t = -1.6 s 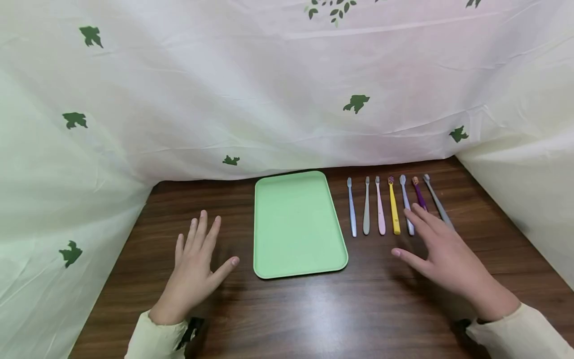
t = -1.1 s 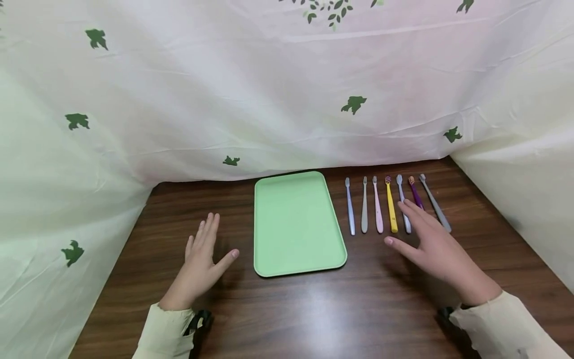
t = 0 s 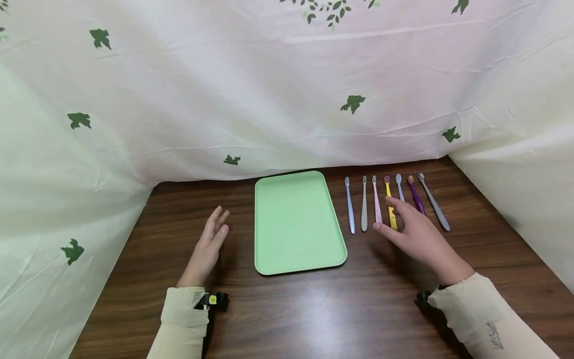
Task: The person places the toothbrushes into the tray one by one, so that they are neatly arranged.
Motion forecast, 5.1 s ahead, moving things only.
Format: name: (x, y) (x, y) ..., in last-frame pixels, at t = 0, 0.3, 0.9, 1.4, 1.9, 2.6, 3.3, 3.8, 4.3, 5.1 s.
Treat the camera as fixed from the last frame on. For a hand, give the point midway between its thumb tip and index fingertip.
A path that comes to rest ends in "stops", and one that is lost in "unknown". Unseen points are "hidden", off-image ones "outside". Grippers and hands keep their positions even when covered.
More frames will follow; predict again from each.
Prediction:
left hand: (226, 216) (231, 213) (255, 222) (259, 227) (258, 227) unknown
right hand: (386, 212) (382, 212) (375, 213) (370, 214) (369, 212) (356, 210) (350, 199) (354, 198) (360, 203) (353, 210)

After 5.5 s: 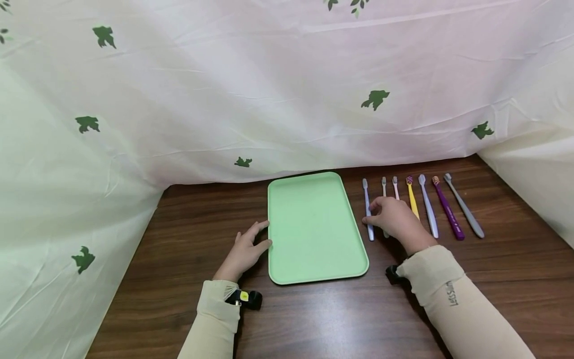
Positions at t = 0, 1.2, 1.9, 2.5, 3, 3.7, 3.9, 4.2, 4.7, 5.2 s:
light blue toothbrush: (368, 209) (366, 209) (362, 205) (354, 204) (336, 209) (312, 211) (305, 215) (296, 220) (286, 225) (280, 229)
right hand: (372, 216) (371, 216) (367, 210) (359, 209) (340, 213) (315, 216) (310, 219) (300, 224) (291, 229) (285, 235)

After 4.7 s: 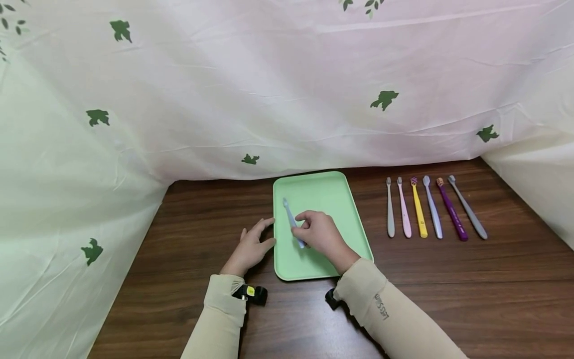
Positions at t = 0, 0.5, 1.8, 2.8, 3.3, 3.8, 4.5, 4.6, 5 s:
light blue toothbrush: (292, 222) (286, 226) (281, 228) stops
right hand: (297, 227) (291, 232) (285, 237) (312, 238) (322, 245) (323, 244) stops

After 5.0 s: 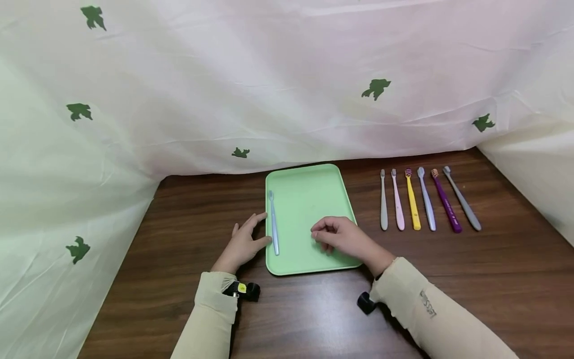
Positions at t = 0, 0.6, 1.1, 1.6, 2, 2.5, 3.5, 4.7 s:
right hand: (317, 237) (326, 238) (337, 230) (350, 219) (358, 214) (377, 205) (411, 182) (456, 182)

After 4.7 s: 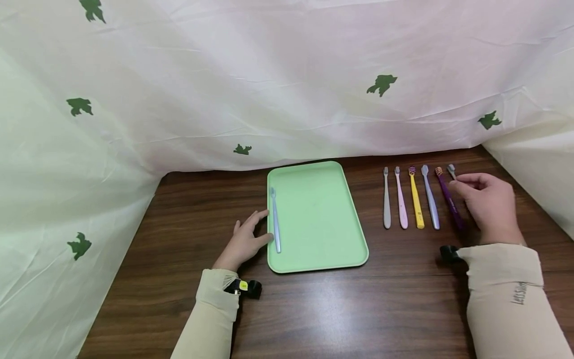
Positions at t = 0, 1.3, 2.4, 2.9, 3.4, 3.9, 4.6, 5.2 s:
dark gray toothbrush: (456, 177) (456, 177) (468, 196) (470, 194) (466, 186) (456, 180) (432, 179) (422, 182)
right hand: (461, 181) (482, 193) (481, 200) (480, 200) (474, 192) (462, 184) (440, 182) (427, 182)

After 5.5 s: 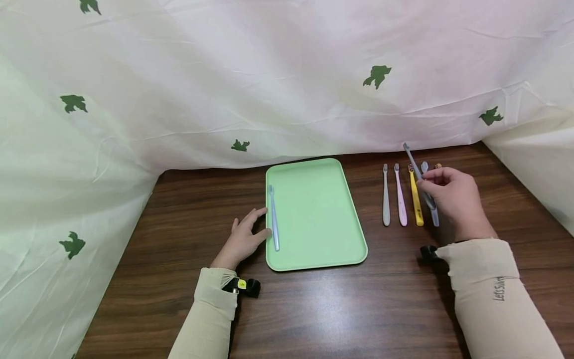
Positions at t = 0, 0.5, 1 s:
dark gray toothbrush: (419, 176) (411, 177) (404, 178)
right hand: (428, 178) (419, 181) (412, 182)

